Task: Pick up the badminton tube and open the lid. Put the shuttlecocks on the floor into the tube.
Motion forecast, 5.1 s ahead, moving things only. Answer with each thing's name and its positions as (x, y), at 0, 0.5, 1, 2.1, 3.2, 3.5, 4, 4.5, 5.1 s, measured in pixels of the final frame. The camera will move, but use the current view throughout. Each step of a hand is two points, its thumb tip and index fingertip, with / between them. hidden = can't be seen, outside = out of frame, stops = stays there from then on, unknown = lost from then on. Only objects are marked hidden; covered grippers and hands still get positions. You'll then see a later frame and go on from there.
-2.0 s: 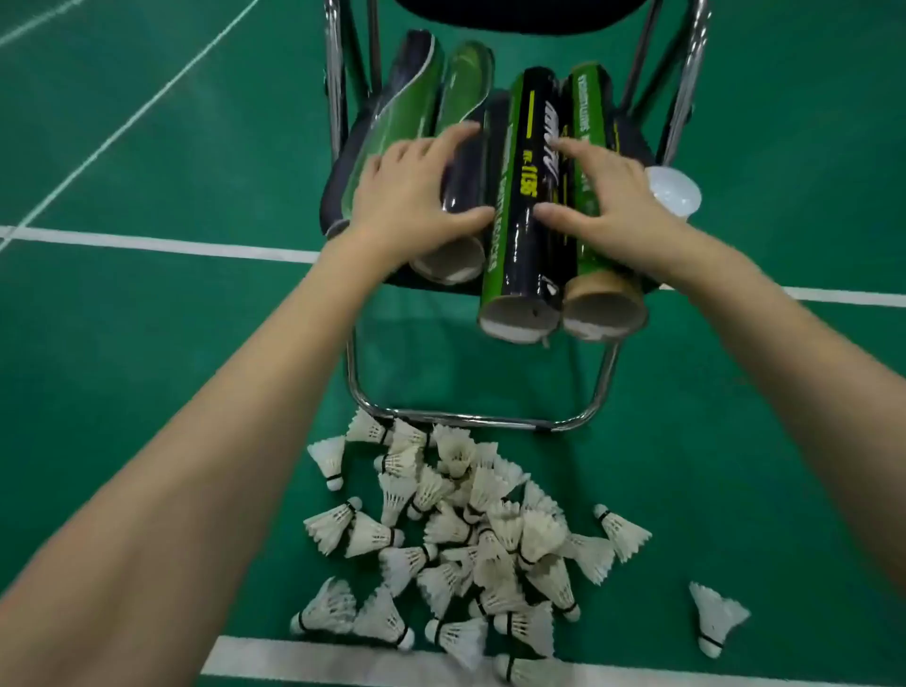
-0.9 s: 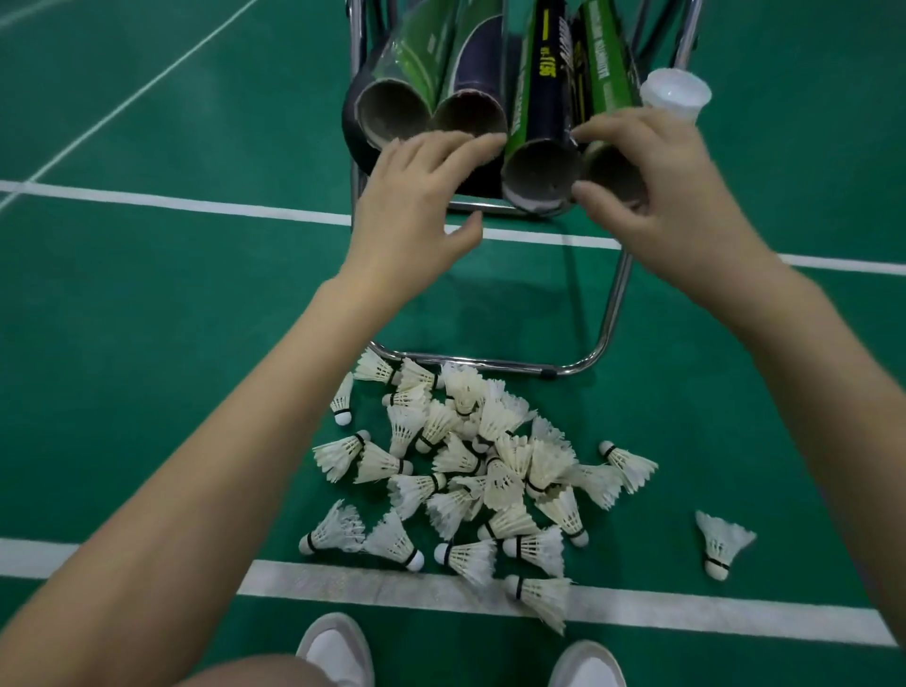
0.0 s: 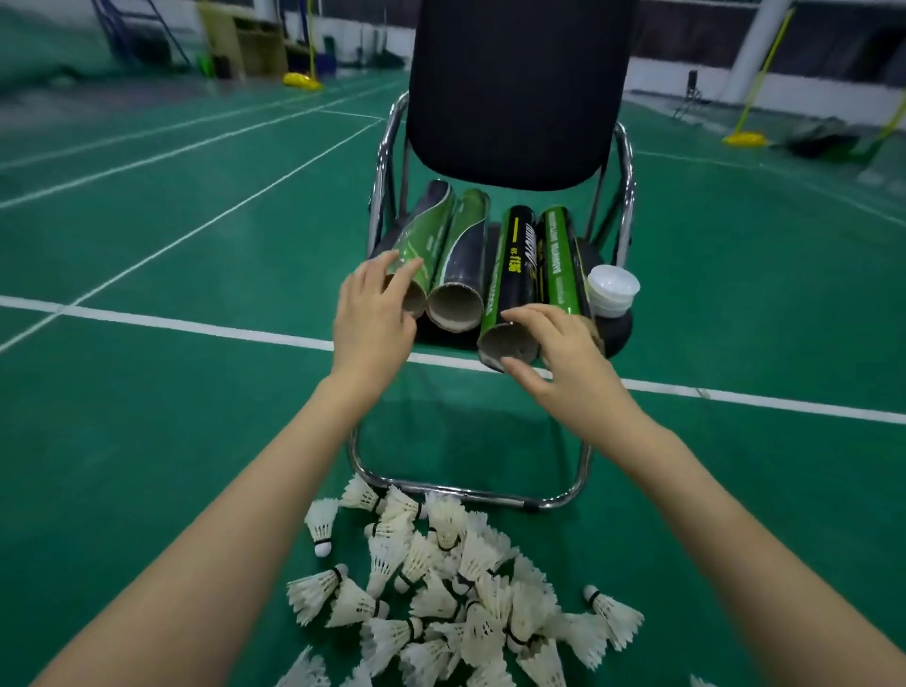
green and black shuttlecock tube: (423, 238) (426, 238) (403, 223) (295, 458) (309, 593) (313, 594) (325, 605) (337, 606) (332, 613)
white feather shuttlecock: (478, 557) (478, 557) (478, 557) (478, 557) (476, 557) (482, 542) (456, 558) hidden hidden
left hand: (399, 311)/(410, 260) (413, 283)/(425, 268) (371, 245)/(377, 226) (454, 505)/(446, 387) (448, 591)/(430, 518) (452, 584)/(435, 511) (457, 597)/(451, 527) (478, 617)/(461, 542) (468, 619)/(451, 544)
right hand: (504, 358)/(504, 315) (529, 353)/(526, 314) (482, 326)/(476, 293) (452, 453)/(423, 434) (475, 555)/(480, 559) (488, 544)/(494, 544) (446, 572)/(443, 565) (523, 578)/(519, 568) (532, 579)/(526, 577)

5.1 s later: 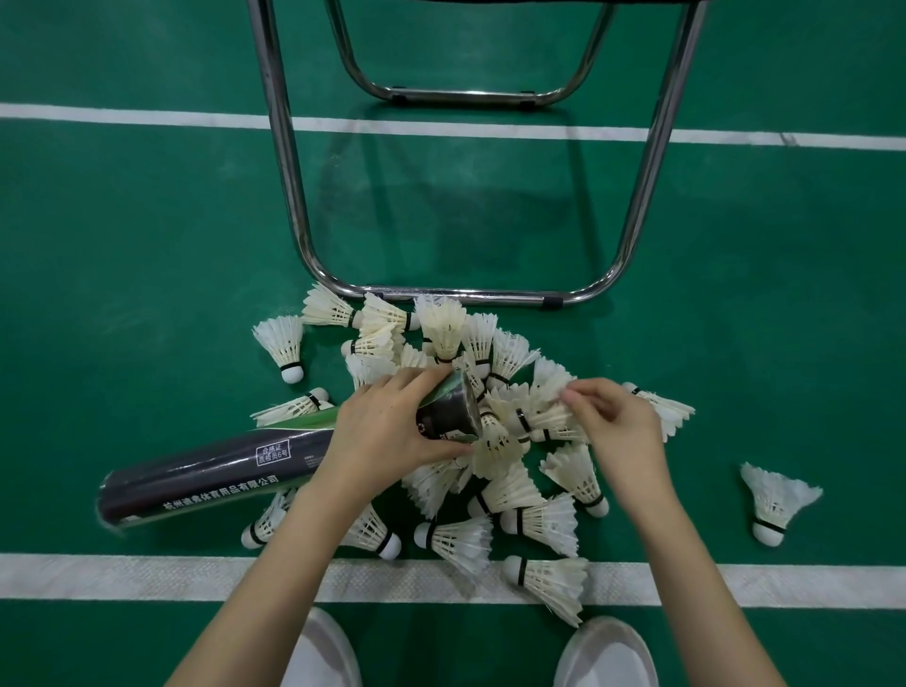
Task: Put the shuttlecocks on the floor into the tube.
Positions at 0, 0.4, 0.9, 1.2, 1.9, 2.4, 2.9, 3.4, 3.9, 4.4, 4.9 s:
green and black shuttlecock tube: (290, 456) (296, 460) (296, 465) (285, 480) (283, 487) (283, 490) (282, 494) (275, 495) (277, 494) (281, 492) (284, 492)
white feather shuttlecock: (549, 421) (481, 403) hidden hidden hidden hidden hidden hidden hidden hidden hidden
white feather shuttlecock: (510, 405) (510, 405) (510, 405) (513, 404) (500, 388) (468, 415) hidden hidden hidden hidden hidden
white feather shuttlecock: (495, 449) (495, 449) (495, 449) (495, 449) (495, 449) (494, 443) (492, 437) (490, 430) (487, 424) (472, 414) hidden
left hand: (478, 444)/(450, 357) (493, 446)/(465, 358) (488, 455)/(467, 371) (478, 472)/(454, 390) (476, 459)/(448, 382) (479, 459)/(443, 388) (462, 489)/(445, 398) (453, 480)/(432, 394) (459, 470)/(436, 382) (460, 480)/(439, 393) (469, 478)/(453, 388)
right hand: (563, 390)/(557, 390) (486, 405)/(475, 396) (454, 416)/(444, 422) (519, 407)/(509, 374) (514, 385)/(515, 380) (459, 416)/(447, 413) (482, 414)/(460, 420) (503, 408)/(483, 415) (498, 411)/(477, 393) (457, 426)/(466, 380) (445, 429)/(441, 384)

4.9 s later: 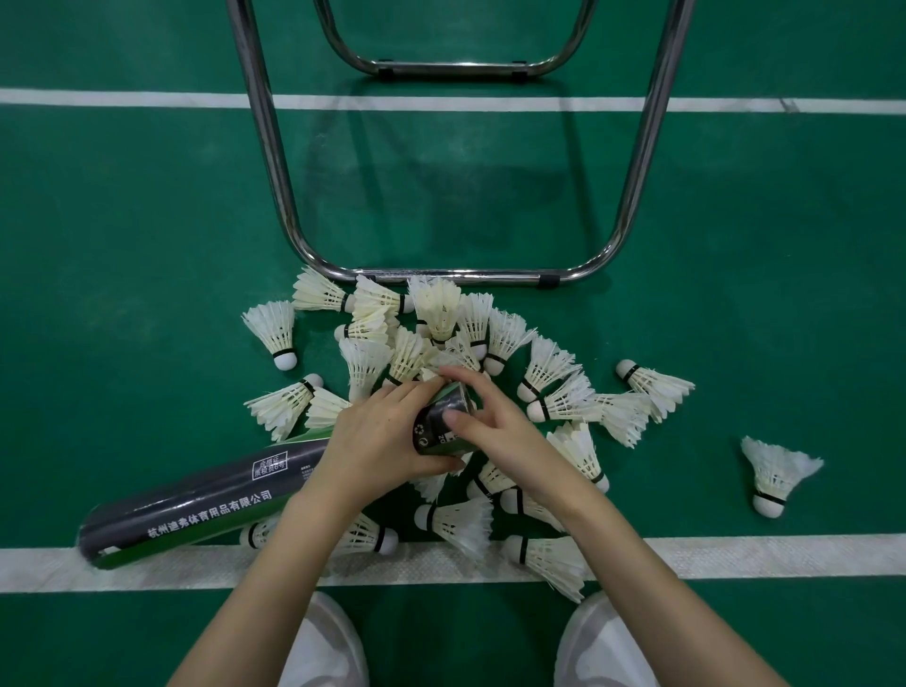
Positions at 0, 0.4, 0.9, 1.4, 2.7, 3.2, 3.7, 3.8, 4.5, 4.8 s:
white feather shuttlecock: (545, 367) (545, 367) (540, 371) (505, 358) hidden hidden hidden hidden hidden hidden
white feather shuttlecock: (565, 401) (565, 401) (565, 401) (565, 401) (565, 401) (565, 401) (567, 402) (562, 402) (530, 390) (513, 403)
white feather shuttlecock: (620, 415) (620, 415) (620, 415) (620, 415) (620, 415) hidden hidden hidden (569, 396) (534, 381)
right hand: (441, 410)/(436, 365) (562, 346)/(562, 325) (542, 370)/(545, 355) (512, 358)/(517, 367) (442, 437)/(430, 423) (563, 393)/(557, 383) (575, 404)/(588, 381) (571, 406)/(585, 381) (558, 382)/(565, 372) (531, 391)/(532, 376)

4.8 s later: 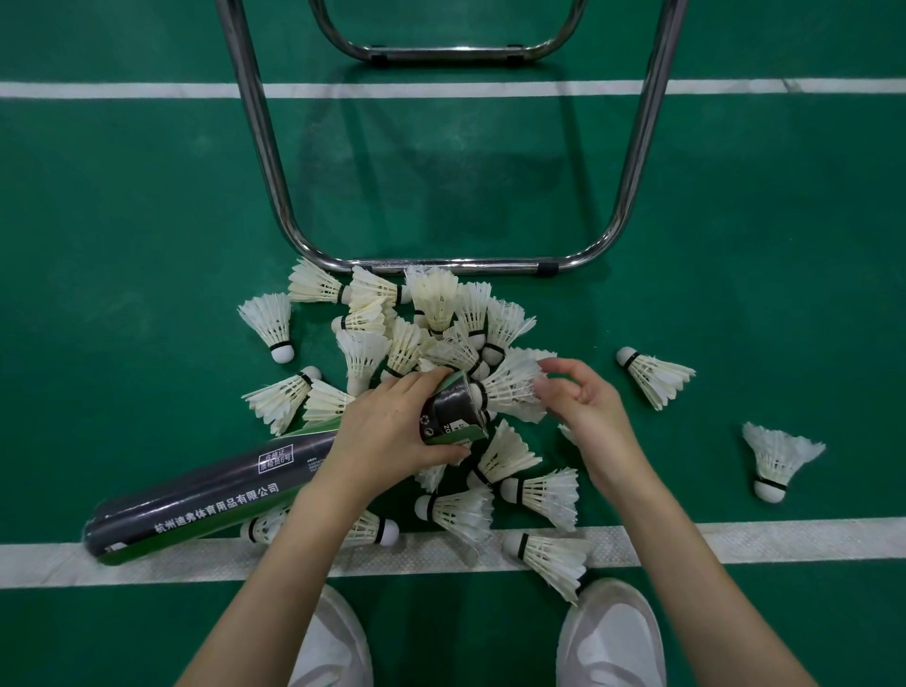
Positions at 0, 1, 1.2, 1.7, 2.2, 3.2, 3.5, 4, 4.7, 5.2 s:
white feather shuttlecock: (507, 388) (472, 399) hidden hidden hidden hidden hidden hidden hidden hidden
white feather shuttlecock: (531, 368) (539, 375) (539, 375) (539, 375) (539, 375) (536, 392) (526, 371) (494, 382) (478, 388) hidden
left hand: (477, 444)/(450, 354) (475, 452)/(450, 371) (466, 453)/(452, 373) (482, 446)/(460, 359) (485, 444)/(461, 353) (484, 445)/(461, 354) (483, 437)/(456, 348) (478, 434)/(451, 347) (477, 437)/(451, 355) (473, 443)/(450, 363)
right hand: (528, 379)/(530, 364) (459, 427)/(451, 407) (443, 436)/(435, 413) (454, 418)/(449, 402) (532, 371)/(538, 333) (540, 384)/(548, 379) (543, 368)/(540, 376) (507, 386)/(502, 381) (460, 416)/(455, 399) (459, 423)/(443, 412)

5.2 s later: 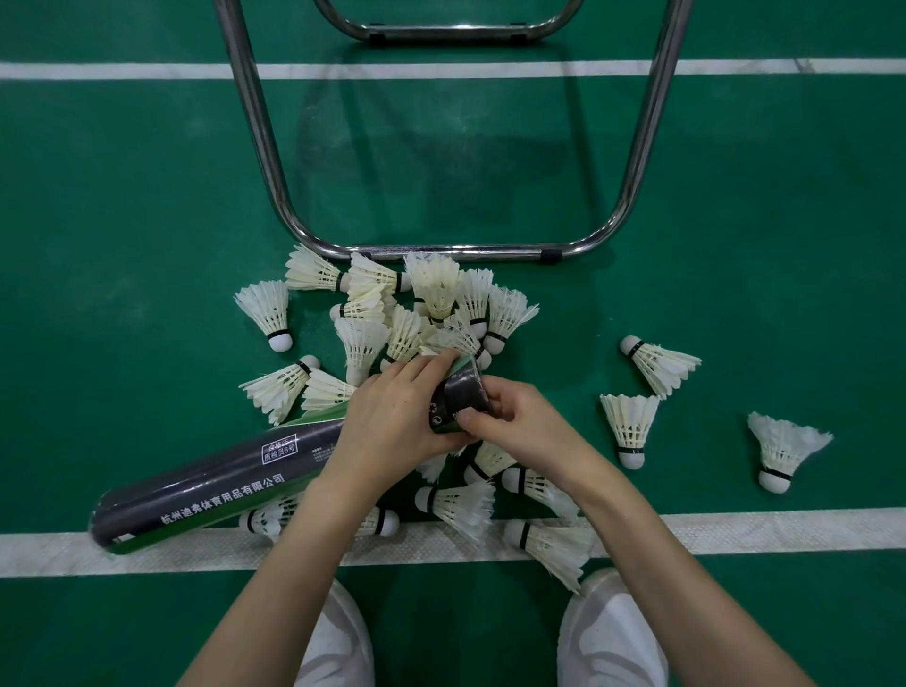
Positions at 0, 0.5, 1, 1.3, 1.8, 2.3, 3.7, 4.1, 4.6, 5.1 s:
white feather shuttlecock: (507, 316) (507, 316) (507, 316) (517, 324) (518, 325) (513, 370) hidden hidden hidden hidden
white feather shuttlecock: (490, 460) (490, 460) (490, 460) (490, 460) (490, 460) (490, 460) (490, 460) (490, 460) (499, 450) (517, 435)
left hand: (474, 433)/(451, 351) (477, 425)/(450, 338) (475, 425)/(448, 338) (473, 428)/(445, 340) (474, 430)/(447, 341) (470, 444)/(446, 358) (472, 460)/(452, 377) (474, 459)/(456, 372) stops
right hand: (460, 412)/(444, 402) (479, 373)/(471, 367) (514, 323)/(519, 279) (513, 329)/(525, 302) (521, 324)/(530, 345) (516, 377)/(522, 394) (454, 430)/(438, 424) (455, 429)/(441, 416) (510, 437)/(510, 424) (519, 428)/(526, 427)

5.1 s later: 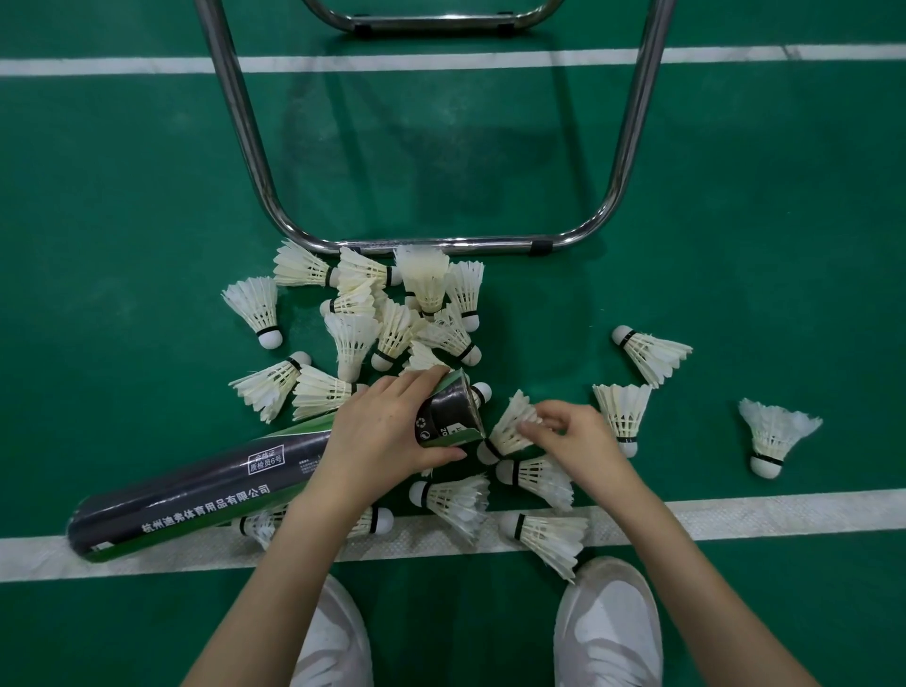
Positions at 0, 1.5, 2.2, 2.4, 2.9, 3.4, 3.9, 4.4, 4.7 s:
green and black shuttlecock tube: (276, 470) (276, 471) (278, 470) (278, 471) (284, 471) (281, 464) (268, 391) (145, 245) hidden
white feather shuttlecock: (508, 428) (473, 395) hidden hidden hidden hidden hidden hidden hidden
left hand: (468, 451)/(443, 361) (468, 454)/(443, 373) (454, 458)/(443, 376) (457, 455)/(444, 375) (474, 457)/(452, 377) (468, 444)/(441, 358) (485, 366)/(445, 240) (579, 178)/outside unknown
right hand: (512, 421)/(520, 420) (447, 429)/(444, 402) (439, 432)/(430, 422) (435, 439)/(431, 425) (438, 431)/(433, 424) (474, 389)/(465, 381) (526, 295)/(517, 283) (631, 36)/outside unknown

